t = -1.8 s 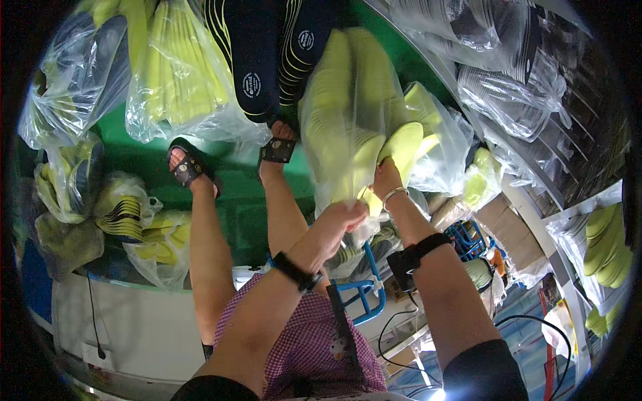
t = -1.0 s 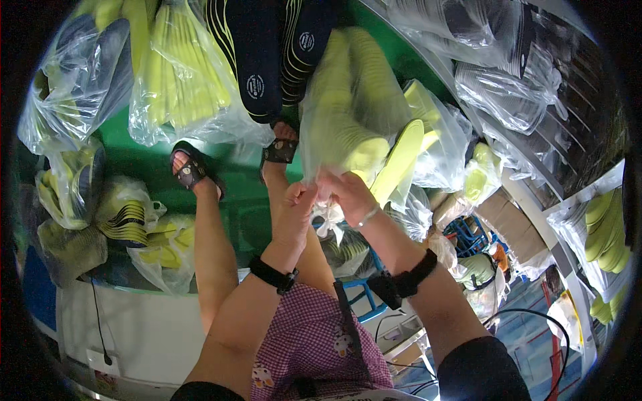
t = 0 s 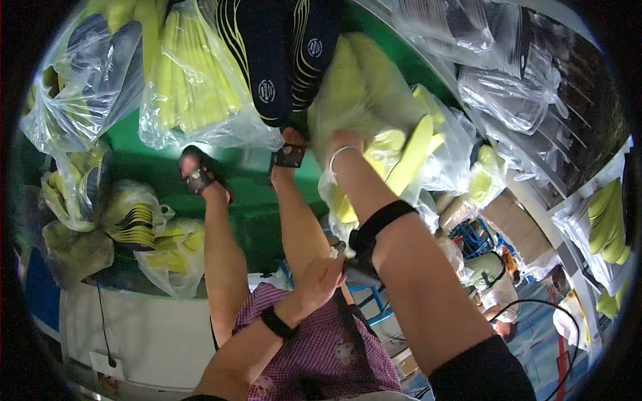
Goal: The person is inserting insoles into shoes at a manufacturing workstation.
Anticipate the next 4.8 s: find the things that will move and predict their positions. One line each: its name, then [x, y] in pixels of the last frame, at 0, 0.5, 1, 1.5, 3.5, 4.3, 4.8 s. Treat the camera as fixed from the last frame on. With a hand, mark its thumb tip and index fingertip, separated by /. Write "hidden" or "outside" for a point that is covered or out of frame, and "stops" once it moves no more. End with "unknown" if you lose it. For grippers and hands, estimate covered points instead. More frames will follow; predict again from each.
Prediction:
left hand: [345, 258]/[337, 265] [350, 211]/[338, 179] [303, 230]/[292, 214] [273, 274]/[266, 258] outside unknown
right hand: [329, 147]/[332, 147] [372, 111]/[360, 99] [379, 214]/[373, 205] [382, 323]/[374, 319] [364, 324]/[368, 313] [431, 366]/[426, 359] [502, 346]/[491, 338]

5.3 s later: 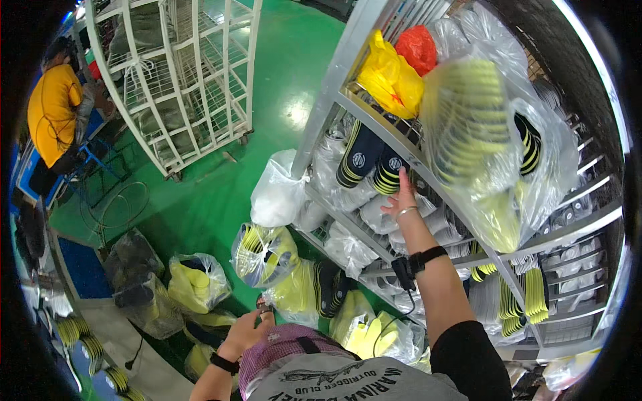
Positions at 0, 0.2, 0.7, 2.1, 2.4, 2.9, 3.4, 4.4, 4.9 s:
stack of navy and yellow insoles: [394, 163] [393, 157] [393, 217] [342, 342] [327, 352] [326, 357] [324, 361] [347, 320] [398, 309]
left hand: [272, 325]/[265, 314] [257, 294]/[250, 282] [333, 251]/[337, 242] [305, 301]/[321, 273] [293, 308]/[305, 273] [294, 308]/[308, 275] [290, 308]/[306, 278] [313, 269]/[318, 252] [357, 171]/[334, 167]
right hand: [402, 171]/[405, 183] [399, 165]/[391, 169] [389, 279]/[392, 261] [347, 322]/[338, 290] [342, 321]/[330, 289] [342, 320]/[330, 293] [340, 323]/[329, 292] [339, 328]/[338, 292] [387, 350]/[394, 330]

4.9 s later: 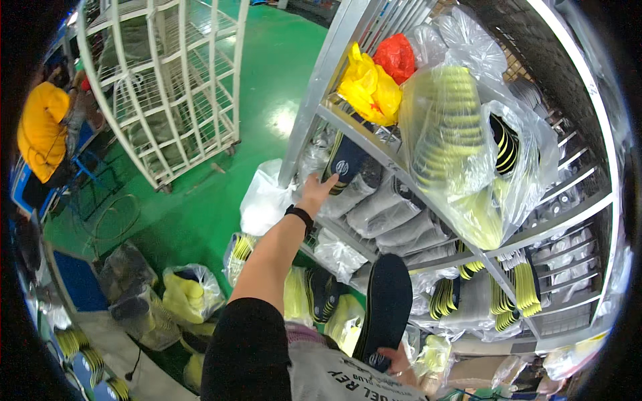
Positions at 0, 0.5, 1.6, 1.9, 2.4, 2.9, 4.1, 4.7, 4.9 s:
stack of navy and yellow insoles: [385, 311] [394, 322] [309, 378] outside outside outside outside stops
stack of navy and yellow insoles: [347, 158] [345, 173] hidden outside outside outside outside stops
left hand: [337, 179]/[316, 176] [336, 184]/[343, 187] outside outside outside outside outside outside outside
right hand: [379, 351]/[385, 332] [382, 361]/[388, 344] [342, 370]/[325, 361] outside outside outside outside outside outside

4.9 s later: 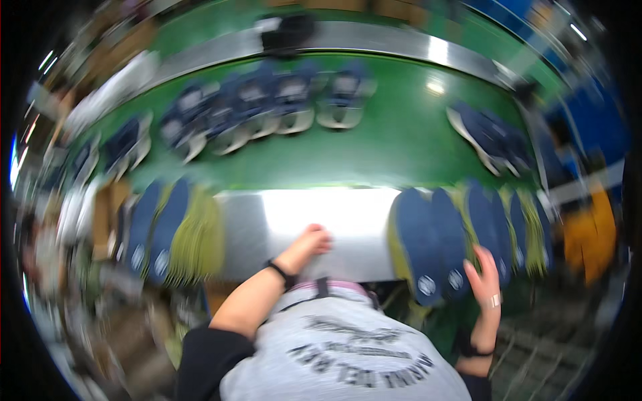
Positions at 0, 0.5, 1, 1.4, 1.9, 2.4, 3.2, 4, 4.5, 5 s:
navy sneaker (left foot): [480, 140] [480, 140] [480, 140] [480, 140] [480, 140] [480, 140] [480, 140] [480, 140] [455, 147] [445, 115]
navy sneaker (right foot): [505, 140] [505, 140] [505, 140] [505, 140] [505, 140] [505, 140] [505, 140] [505, 140] [488, 140] [472, 144]
left hand: [327, 233]/[327, 231] [250, 347]/[254, 349] [231, 365]/[236, 369] [144, 273]/[149, 275] [118, 243]/[124, 247] [111, 260]/[112, 265] [229, 266]/[232, 251] [293, 257]/[267, 221] [296, 259]/[270, 223] [302, 257]/[278, 223]
right hand: [466, 267]/[473, 252] [367, 291]/[368, 289] [330, 310]/[331, 310] [343, 325]/[342, 329] [346, 301]/[346, 305] [345, 329]/[345, 333] [396, 214]/[404, 211] [483, 179]/[490, 170] [482, 179]/[488, 173] [469, 140]/[473, 142]

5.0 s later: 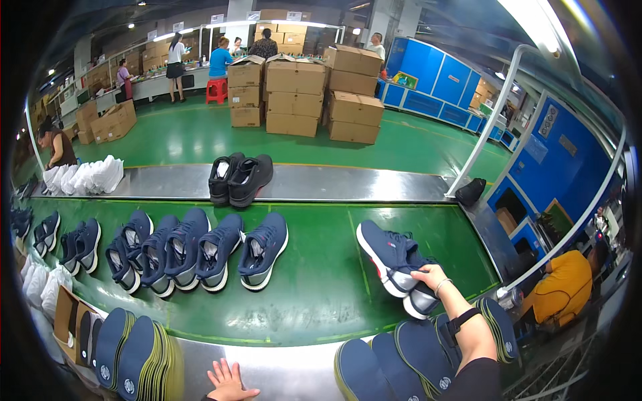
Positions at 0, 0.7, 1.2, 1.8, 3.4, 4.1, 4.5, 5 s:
navy sneaker (left foot): [387, 257] [213, 351] [216, 355] [208, 356] stops
navy sneaker (right foot): [417, 276] [243, 360] [260, 382] [251, 386] [282, 389] [264, 374] [236, 391] [236, 391]
navy insole with yellow underside: [136, 356] [136, 356] [136, 356] [136, 356] [136, 356] [136, 349] [119, 333] [265, 390]
left hand: [260, 394]/[234, 363] [236, 373]/[205, 353] [205, 369]/[205, 348] [274, 394]/[262, 366] [275, 348]/[277, 343] [146, 376]/[126, 357] [138, 369]/[127, 347] outside/[259, 363]
right hand: [413, 276]/[417, 274] [262, 397]/[266, 385] outside/[309, 392] [280, 393]/[280, 377] [282, 344]/[282, 351] [298, 358]/[296, 349] [305, 385]/[307, 377] outside

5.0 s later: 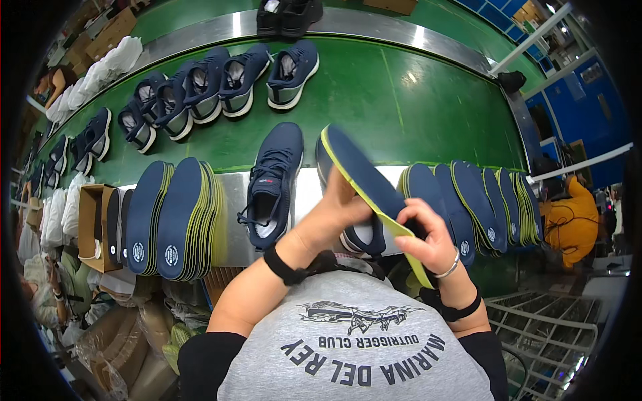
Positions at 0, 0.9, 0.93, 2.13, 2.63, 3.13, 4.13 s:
navy sneaker (right foot): [350, 200] [357, 189] [357, 190] [359, 184] [364, 196] [363, 198] [380, 196]
navy insole with yellow underside: [373, 195] [435, 228] [439, 233] hidden hidden hidden hidden
left hand: [374, 206]/[364, 163] [384, 199]/[379, 159] [380, 200]/[378, 163] [382, 189]/[377, 179] [383, 196]/[378, 184] [381, 196]/[378, 185] [168, 227]/[138, 211]
right hand: [398, 242]/[403, 226] [443, 239]/[437, 246] [442, 244]/[437, 252] [381, 222]/[384, 220] [379, 232]/[376, 224] [390, 240]/[387, 233] [384, 230]/[396, 211]

